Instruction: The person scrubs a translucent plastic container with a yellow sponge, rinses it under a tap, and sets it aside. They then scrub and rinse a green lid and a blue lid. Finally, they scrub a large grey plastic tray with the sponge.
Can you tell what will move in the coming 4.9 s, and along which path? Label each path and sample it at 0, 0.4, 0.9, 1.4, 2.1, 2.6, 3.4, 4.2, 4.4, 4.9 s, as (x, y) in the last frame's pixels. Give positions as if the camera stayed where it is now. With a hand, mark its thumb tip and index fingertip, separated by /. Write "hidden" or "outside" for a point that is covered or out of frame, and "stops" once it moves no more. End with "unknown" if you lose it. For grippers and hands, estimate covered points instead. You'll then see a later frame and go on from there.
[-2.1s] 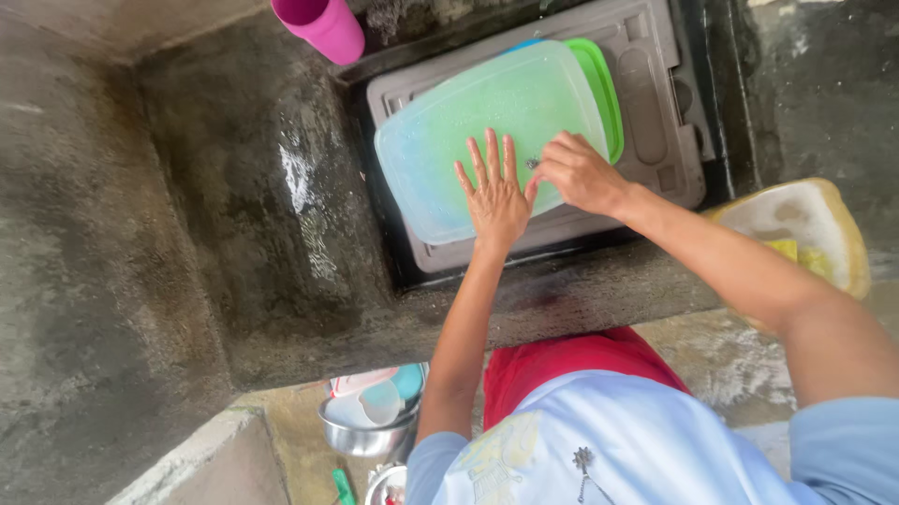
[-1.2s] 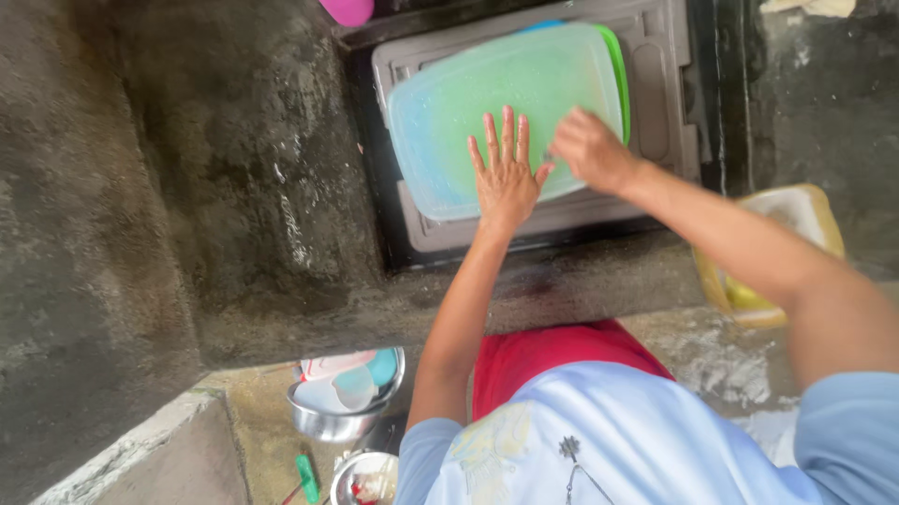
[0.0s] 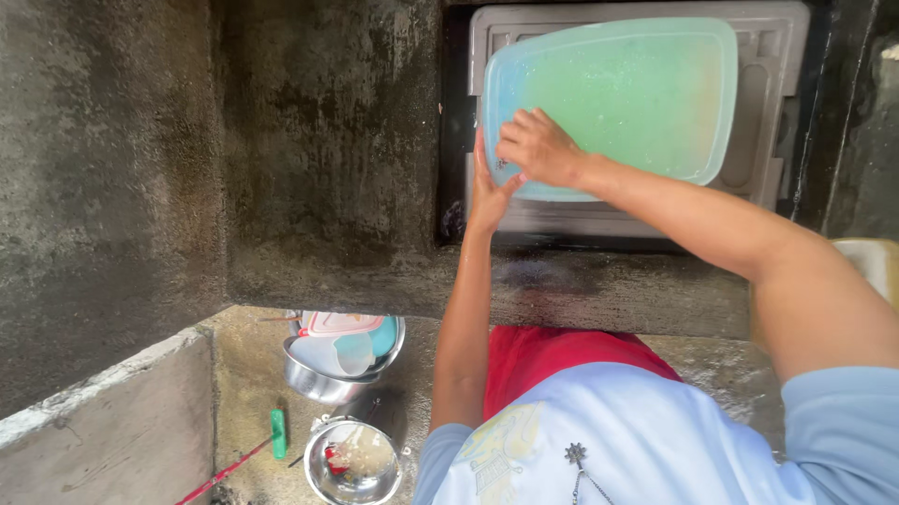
translucent plastic container: (608, 109) (620, 100) (618, 104) (619, 101) (668, 222) (610, 306) (625, 303) (626, 306) (628, 299) (634, 288)
steel wool scrubber: (503, 160) (497, 72) hidden hidden hidden (810, 316) hidden hidden (705, 286) hidden
left hand: (532, 174)/(480, 128) (532, 185)/(486, 136) (538, 157)/(488, 120) (536, 151)/(492, 119) (525, 232)/(535, 190) (467, 311)/(481, 276) (527, 363)/(486, 302) (535, 353)/(495, 309) (530, 335)/(485, 284) (546, 244)/(525, 204)
right hand: (514, 122)/(514, 124) (498, 100)/(500, 102) (508, 86)/(506, 84) (590, 25)/(589, 18) (861, 241)/(845, 230) (797, 323)/(806, 312) (511, 252)/(515, 254) (543, 261)/(538, 245) (662, 284)/(669, 260) (578, 330)/(570, 326)

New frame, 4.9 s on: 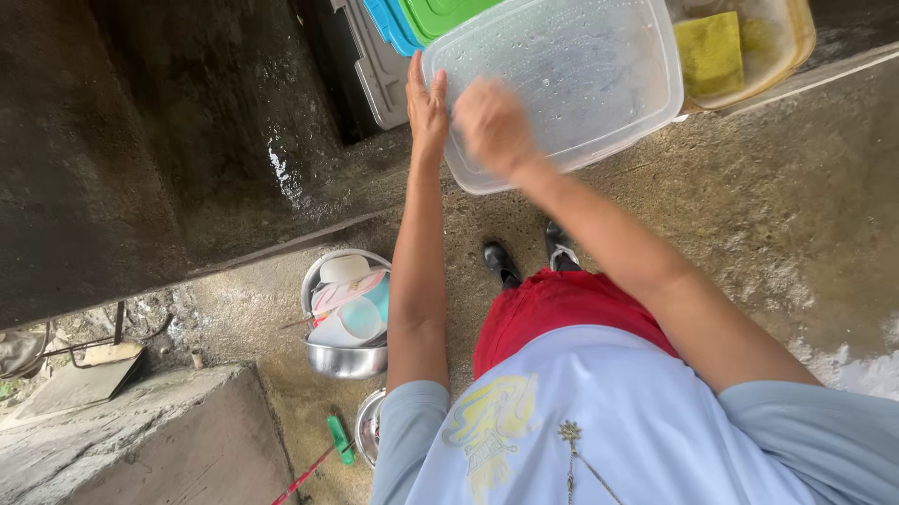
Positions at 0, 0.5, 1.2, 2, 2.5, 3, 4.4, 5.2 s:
translucent plastic container: (552, 81) (539, 66) (471, 50) (497, 105) (511, 103) (528, 108) (552, 97) (536, 75)
yellow sponge: (708, 55) (708, 55) (708, 55) (664, 46) (738, 16) hidden (535, 112) (491, 130)
left hand: (442, 66)/(414, 46) (429, 60)/(404, 39) (334, 134)/(360, 100) (399, 171)/(371, 144) (399, 179)/(383, 158) (402, 163)/(378, 144) (435, 157)/(421, 132) (427, 164)/(404, 142)
right hand: (484, 102)/(478, 105) (545, 97)/(544, 101) (664, 28)/outside (656, 69)/(681, 23) outside unknown

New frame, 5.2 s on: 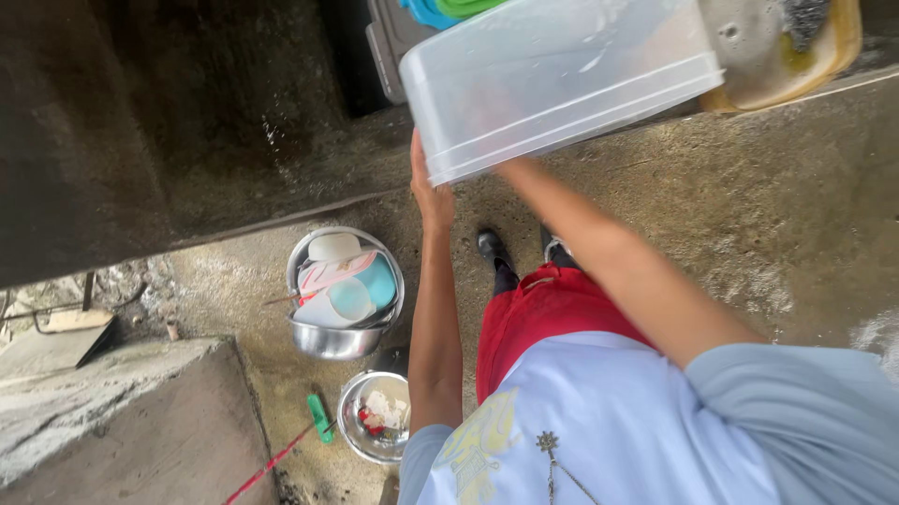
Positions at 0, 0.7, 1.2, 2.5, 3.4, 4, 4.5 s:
translucent plastic container: (559, 77) (512, 50) (527, 61) (595, 58) (489, 60) (506, 20) (420, 67)
yellow sponge: (505, 130) (463, 145) (504, 127) hidden (543, 121) (475, 67) (467, 139)
left hand: (438, 161)/(416, 136) (459, 154)/(408, 112) (456, 177)/(412, 122) (487, 180)/(448, 131) (503, 164)/(485, 148) (412, 50)/(421, 77) (349, 196)/(360, 175)
right hand: (480, 114)/(481, 107) (477, 164)/(477, 145) (495, 164)/(478, 144) (488, 136)/(485, 102) (563, 137)/(539, 124) (495, 72)/(485, 50) (455, 140)/(453, 115)

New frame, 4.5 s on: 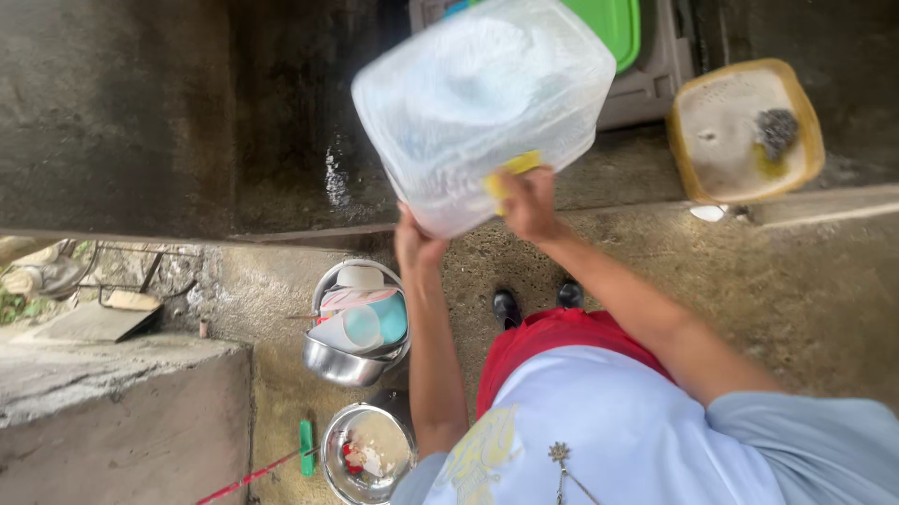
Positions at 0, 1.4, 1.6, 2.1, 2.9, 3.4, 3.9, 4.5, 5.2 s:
translucent plastic container: (483, 112) (493, 70) (513, 36) (560, 1) outside outside (530, 17) outside outside
yellow sponge: (511, 178) hidden (744, 140) stops
left hand: (400, 206)/(414, 193) (413, 142)/(424, 130) (418, 108)/(436, 100) (450, 51)/(472, 53) (432, 48)/(449, 42) (495, 24)/(513, 5) (465, 62)/(481, 61) (463, 52)/(469, 45) outside
right hand: (499, 171)/(501, 150) outside outside outside outside outside outside outside outside

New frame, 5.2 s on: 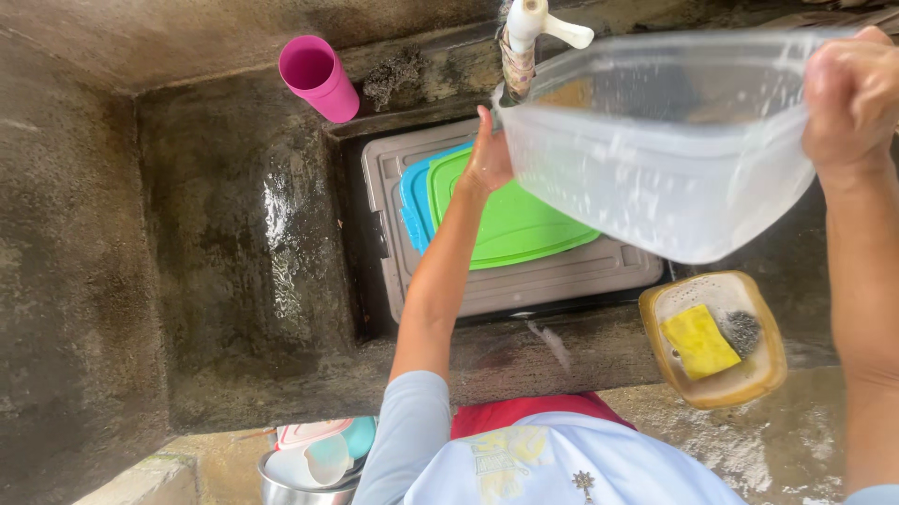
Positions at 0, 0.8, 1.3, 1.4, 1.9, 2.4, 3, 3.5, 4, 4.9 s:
translucent plastic container: (671, 137) (507, 61) (421, 111) (410, 125) (427, 187) (509, 177) (547, 183) (682, 118) (516, 141) (431, 188)
left hand: (478, 108)/(536, 117) (454, 167)/(418, 140) (367, 217)/(331, 179) (350, 232)/(315, 196) (318, 258)/(297, 215) (373, 196)/(380, 164) (411, 220)/(416, 191) (534, 141)/(535, 135) (417, 179)/(412, 156) (416, 245)/(427, 237)
right hand: (821, 72)/(821, 108) (469, 185)/(458, 162) (507, 99)/(513, 101) (499, 87)/(498, 75) (530, 148)/(527, 105) (629, 129)/(630, 98) (664, 113)/(657, 92) (853, 76)/(846, 88) (642, 112)/(651, 74) (516, 149)/(507, 137)

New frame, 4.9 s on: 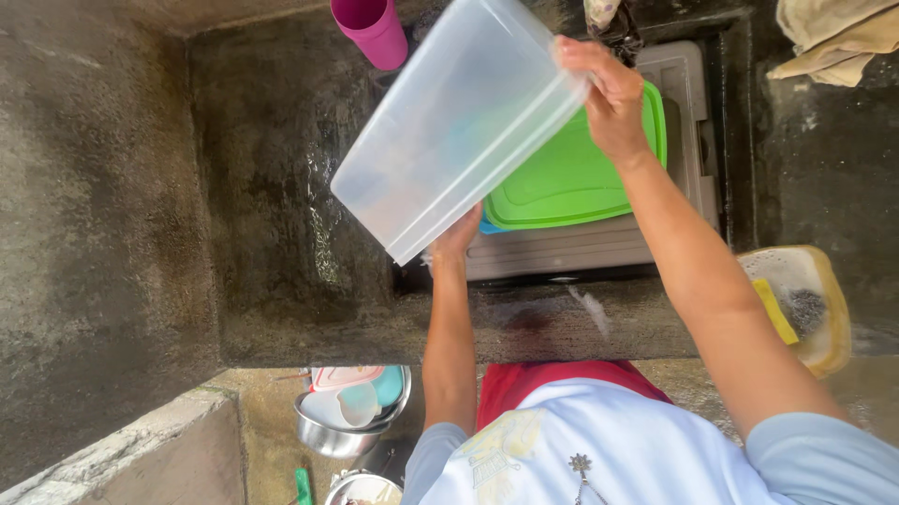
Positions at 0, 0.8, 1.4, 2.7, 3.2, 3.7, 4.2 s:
translucent plastic container: (461, 129) (555, 109) (567, 123) (549, 79) (504, 114) (521, 144) (727, 78)
left hand: (437, 194)/(448, 185) (420, 161)/(442, 149) (434, 154)/(454, 143) (468, 179)/(494, 153) (418, 153)/(427, 146) (430, 175)/(438, 171) (545, 45)/(569, 59)
right hand: (568, 81)/(560, 67) (554, 71)/(563, 43) (543, 19)/(537, 17) (642, 139)/(618, 115) (611, 51)/(583, 60) (662, 101)/(619, 107) outside

